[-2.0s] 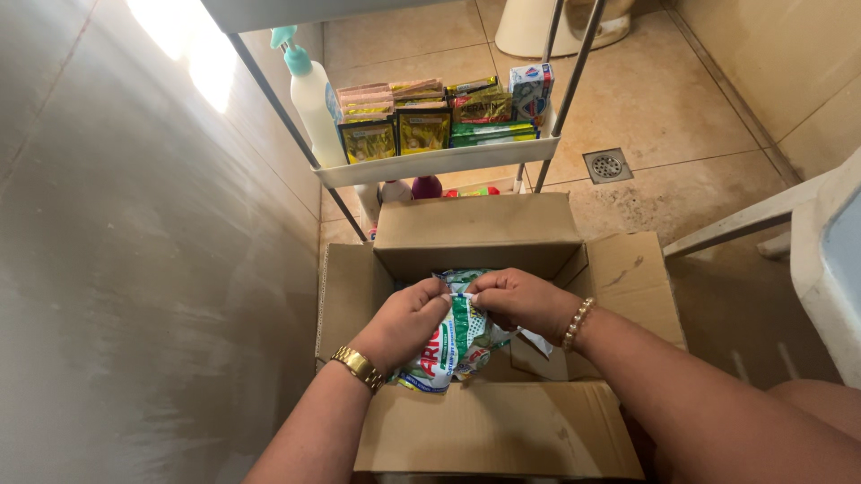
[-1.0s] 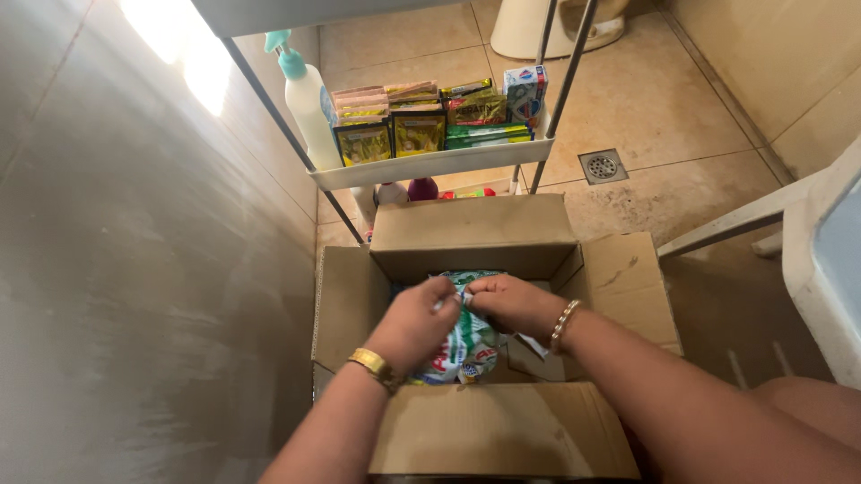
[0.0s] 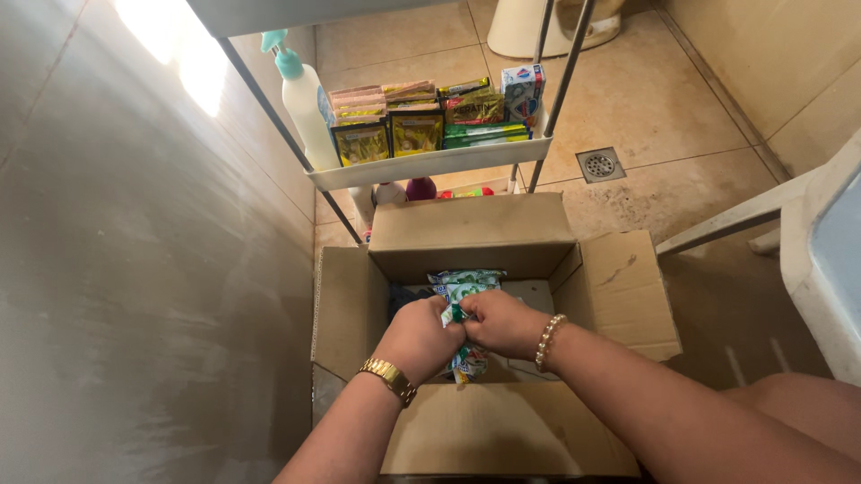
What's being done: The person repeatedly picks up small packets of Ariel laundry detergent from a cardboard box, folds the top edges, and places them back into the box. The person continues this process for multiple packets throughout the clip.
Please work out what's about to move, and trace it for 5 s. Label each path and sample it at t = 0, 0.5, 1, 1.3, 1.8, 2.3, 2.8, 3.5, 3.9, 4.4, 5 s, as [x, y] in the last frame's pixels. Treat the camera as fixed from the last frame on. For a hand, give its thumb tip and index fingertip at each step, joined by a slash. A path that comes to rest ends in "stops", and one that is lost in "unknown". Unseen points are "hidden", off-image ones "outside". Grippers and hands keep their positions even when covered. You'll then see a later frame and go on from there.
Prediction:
strip of Ariel detergent sachets: [461, 343] [457, 338] [451, 340] [458, 349] [444, 359] [453, 360] [439, 343] [443, 317] [450, 307] [442, 302] [433, 310]
left hand: [454, 327]/[447, 312] [455, 327]/[448, 316] [451, 314]/[445, 308] [450, 316]/[447, 316] [450, 315]/[451, 318] [464, 307]/[466, 307] [454, 311]/[433, 295] [432, 320]/[424, 289] [435, 280]/[421, 258] [411, 270]/[414, 259] [443, 318]/[450, 299]
right hand: [463, 327]/[466, 331] [456, 325]/[453, 322] [463, 310]/[465, 321] [463, 318]/[469, 325] [460, 320]/[464, 320] [457, 290]/[463, 303] [460, 346]/[456, 337] [457, 319]/[450, 324] [455, 303]/[451, 311] [451, 297]/[448, 315] [451, 307]/[449, 323]

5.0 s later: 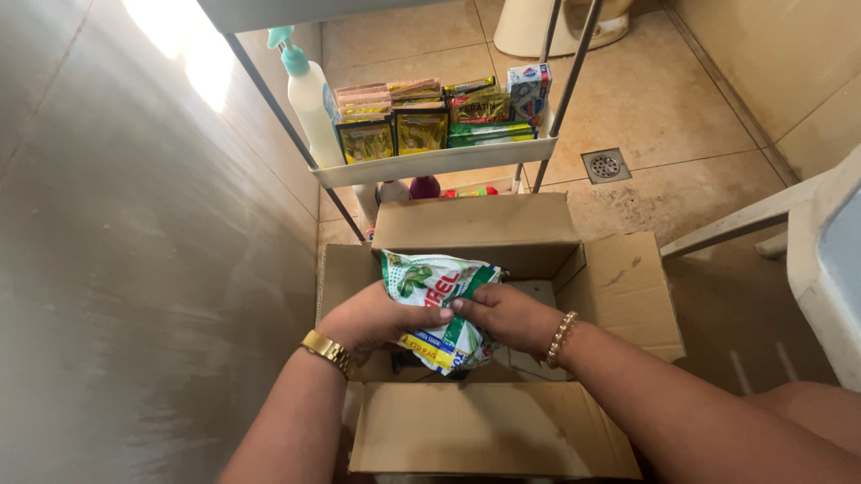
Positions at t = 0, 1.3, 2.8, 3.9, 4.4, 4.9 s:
strip of Ariel detergent sachets: [439, 308] [447, 329] [452, 278] stops
left hand: [449, 316]/[456, 297] [452, 304]/[451, 295] [423, 237]/[433, 234] [467, 298]/[465, 276] [467, 295]/[465, 280] [461, 286]/[456, 272]
right hand: [456, 305]/[454, 322] [460, 309]/[461, 313] [459, 273]/[448, 275] [477, 281]/[459, 277] [490, 250]/[482, 257] [505, 256]/[491, 259]

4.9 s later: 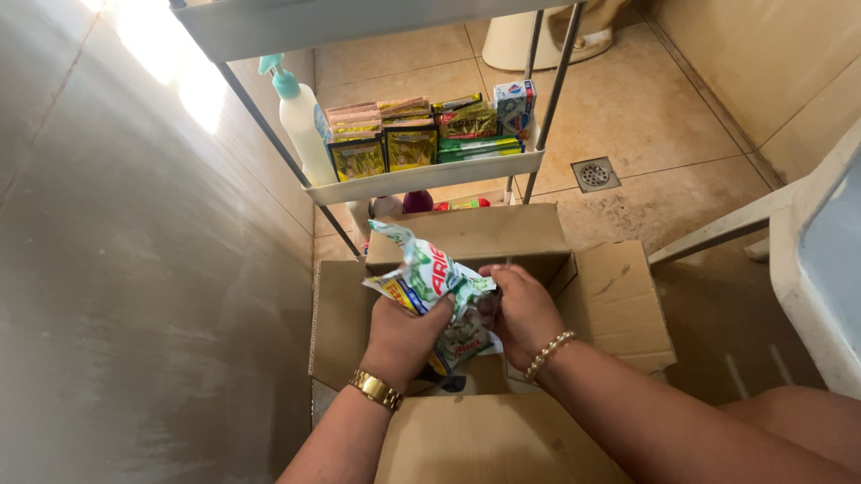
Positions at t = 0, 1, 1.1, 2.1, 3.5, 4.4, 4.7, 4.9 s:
strip of Ariel detergent sachets: [441, 289] [466, 297] [466, 301] [453, 299] [471, 309] [428, 303] stops
left hand: [452, 299]/[447, 286] [458, 300]/[440, 286] [454, 305]/[417, 297] [389, 273]/[429, 271] [384, 286]/[439, 266] [391, 283]/[417, 269] [385, 285]/[414, 276] [387, 286]/[419, 277]
right hand: [495, 268]/[481, 271] [504, 275]/[473, 270] [502, 278]/[471, 273] [478, 284]/[460, 271] [506, 277]/[477, 249] [503, 266]/[472, 270] [524, 253]/[496, 265] [524, 242]/[508, 256]

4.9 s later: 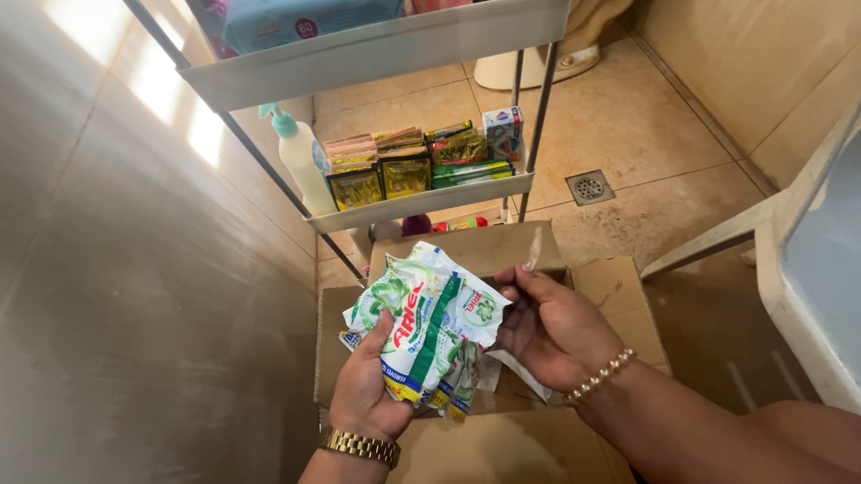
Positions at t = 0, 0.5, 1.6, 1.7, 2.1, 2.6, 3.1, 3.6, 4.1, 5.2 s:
strip of Ariel detergent sachets: [424, 325] [422, 323] [424, 337] [425, 341] [433, 348] [438, 357] [441, 359] [433, 359] [430, 354] [432, 342]
left hand: [386, 310]/[417, 299] [402, 316]/[413, 303] [413, 319]/[432, 303] [416, 323]/[439, 308] [421, 327]/[441, 313] [426, 331]/[450, 318] [427, 340]/[453, 327] [419, 342]/[444, 324] [410, 336]/[439, 320] [400, 315]/[418, 294]
right hand: [518, 263]/[503, 277] [453, 313]/[458, 289] [458, 330]/[444, 323] [465, 330]/[455, 329] [470, 327]/[457, 322] [482, 329]/[457, 314] [492, 293]/[486, 293] [532, 238]/[539, 240] [507, 281]/[499, 241] [460, 321]/[443, 301]

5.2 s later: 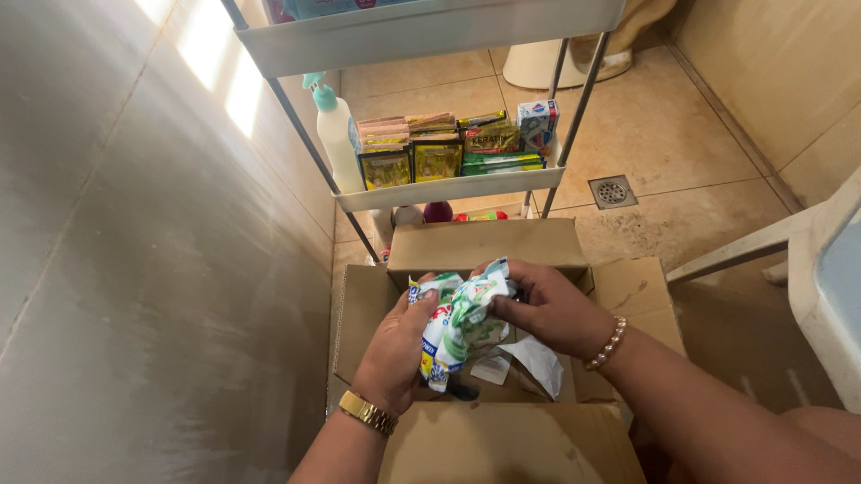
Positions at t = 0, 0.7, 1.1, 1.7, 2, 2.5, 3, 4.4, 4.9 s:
strip of Ariel detergent sachets: [457, 323] [467, 337] [434, 327] [440, 327] [442, 328] [403, 314] [401, 308] [448, 319] [484, 338]
left hand: [429, 293]/[445, 276] [481, 315]/[482, 309] [424, 296]/[436, 299] [435, 296]/[452, 302] [433, 298]/[445, 304] [374, 275]/[401, 268] [377, 271]/[400, 260] [413, 259]/[462, 243] [424, 301]/[427, 300]
right hand: [487, 304]/[471, 284] [474, 311]/[465, 310] [502, 283]/[511, 297] [475, 301]/[481, 299] [502, 297]/[509, 299] [542, 310]/[546, 308] [523, 288]/[510, 305] [511, 306]/[487, 314] [543, 292]/[553, 314]

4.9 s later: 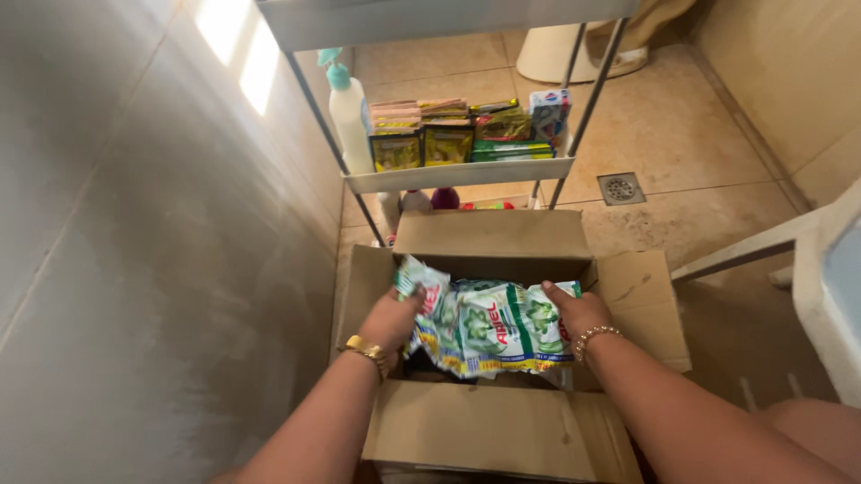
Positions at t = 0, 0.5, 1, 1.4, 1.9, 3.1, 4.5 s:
strip of Ariel detergent sachets: [484, 327] [492, 334] [492, 341] [489, 342] [474, 343] [475, 341] [493, 344]
left hand: [426, 288]/[429, 287] [434, 321]/[433, 307] [433, 329]/[412, 307] [511, 328]/[510, 308] [502, 372]/[491, 330] [510, 349]/[519, 348] [430, 319]/[434, 306]
right hand: [545, 284]/[553, 306] [525, 298]/[526, 305] [534, 308]/[530, 314] [528, 308]/[522, 312] [521, 317]/[513, 325] [509, 319]/[509, 328] [544, 297]/[534, 314]

